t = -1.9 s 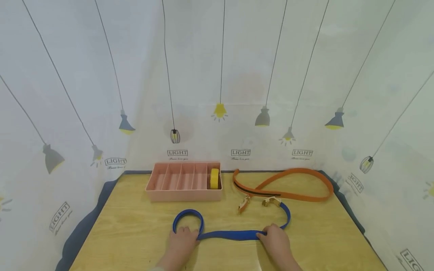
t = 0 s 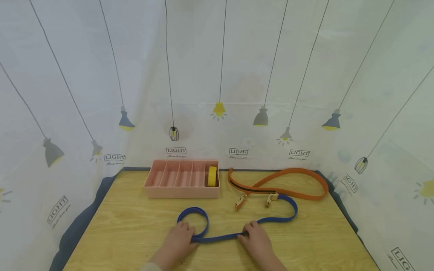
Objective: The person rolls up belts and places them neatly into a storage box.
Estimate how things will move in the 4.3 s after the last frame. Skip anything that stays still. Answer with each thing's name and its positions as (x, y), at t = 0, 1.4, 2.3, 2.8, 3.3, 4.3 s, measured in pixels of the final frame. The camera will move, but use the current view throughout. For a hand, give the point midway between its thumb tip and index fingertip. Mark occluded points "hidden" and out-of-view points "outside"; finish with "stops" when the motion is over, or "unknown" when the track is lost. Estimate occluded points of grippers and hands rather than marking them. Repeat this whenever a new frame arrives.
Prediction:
blue belt: (229, 237) (249, 225) (253, 221) (256, 217) (258, 215) (260, 213)
left hand: (198, 233) (214, 237) (200, 235) (192, 233) (198, 233) (207, 230)
right hand: (239, 231) (222, 231) (228, 231) (234, 226) (230, 224) (214, 229)

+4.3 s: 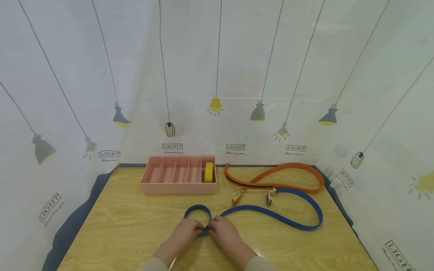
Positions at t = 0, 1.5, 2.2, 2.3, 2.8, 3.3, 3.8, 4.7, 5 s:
blue belt: (256, 209) (259, 209) (254, 206) (254, 205) (253, 201) (253, 200) (253, 200) (259, 203) (260, 204)
left hand: (204, 226) (194, 215) (176, 212) (174, 211) (174, 212) (176, 220) (180, 231) (187, 228) (192, 229)
right hand: (211, 225) (212, 226) (217, 226) (218, 226) (226, 222) (229, 217) (228, 213) (210, 219) (208, 220)

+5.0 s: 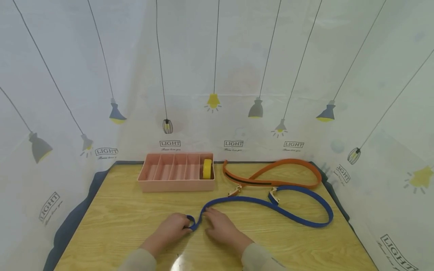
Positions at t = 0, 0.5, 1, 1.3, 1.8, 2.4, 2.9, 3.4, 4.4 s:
left hand: (190, 226) (195, 228) (196, 227) (195, 222) (197, 224) (197, 226) (199, 222) (201, 222) (203, 223)
right hand: (206, 216) (202, 214) (201, 222) (199, 221) (197, 222) (201, 221) (203, 220) (203, 222) (208, 217)

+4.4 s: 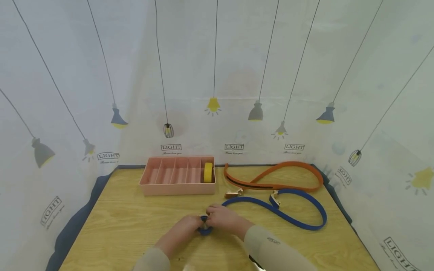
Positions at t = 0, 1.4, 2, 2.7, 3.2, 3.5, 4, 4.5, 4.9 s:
blue belt: (266, 205) (266, 213) (267, 213) (269, 220) (264, 214) (265, 218) (266, 224) (276, 227) (265, 220)
left hand: (204, 226) (205, 230) (208, 223) (206, 233) (203, 231) (202, 225) (208, 223) (207, 231) (208, 235)

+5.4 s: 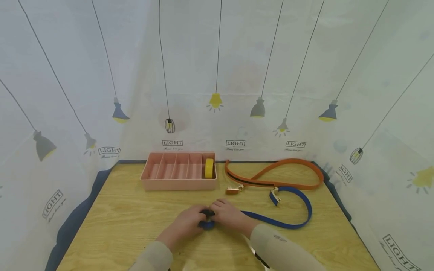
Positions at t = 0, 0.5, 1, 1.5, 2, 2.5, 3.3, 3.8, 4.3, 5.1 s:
blue belt: (264, 219) (267, 224) (280, 225) (267, 219) (268, 222) (291, 232) (281, 222) (266, 217) (283, 228) (218, 224)
left hand: (206, 221) (210, 217) (212, 222) (212, 224) (212, 219) (212, 217) (213, 226) (210, 222) (213, 219) (209, 224)
right hand: (213, 214) (212, 215) (219, 210) (219, 215) (218, 212) (215, 215) (221, 205) (221, 212) (218, 212) (224, 212)

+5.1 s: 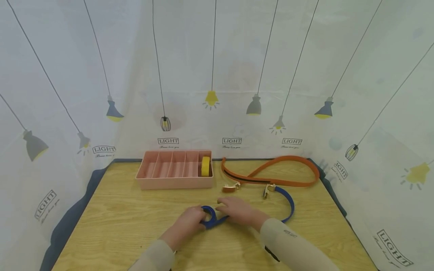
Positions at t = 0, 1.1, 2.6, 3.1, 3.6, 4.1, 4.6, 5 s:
right hand: (221, 210) (215, 211) (217, 215) (215, 213) (212, 220) (221, 214) stops

